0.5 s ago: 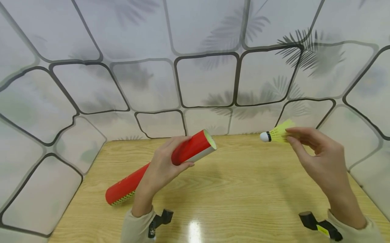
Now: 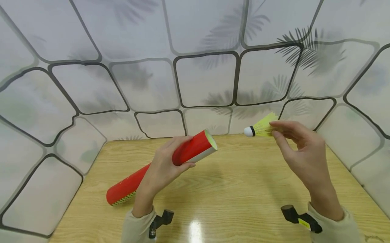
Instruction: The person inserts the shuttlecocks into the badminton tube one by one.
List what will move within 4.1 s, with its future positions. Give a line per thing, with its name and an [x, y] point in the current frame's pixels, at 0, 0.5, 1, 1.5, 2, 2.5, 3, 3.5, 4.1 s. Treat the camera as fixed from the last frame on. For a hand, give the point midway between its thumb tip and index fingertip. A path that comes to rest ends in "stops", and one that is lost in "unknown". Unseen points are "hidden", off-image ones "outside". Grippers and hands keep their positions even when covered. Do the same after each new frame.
red badminton tube: [163, 168] [163, 168] [165, 168] [167, 169] [167, 168] [167, 167] [170, 167] [178, 164] [192, 169]
yellow shuttlecock: [262, 128] [243, 132] [228, 137] [220, 139] [217, 138] [217, 139] hidden hidden hidden
left hand: [194, 151] [195, 151] [198, 152] [199, 154] [200, 153] [201, 154] [204, 153] [211, 153] [228, 161]
right hand: [272, 131] [251, 135] [236, 140] [227, 144] [219, 147] [220, 149] [223, 151] [232, 151] [251, 152]

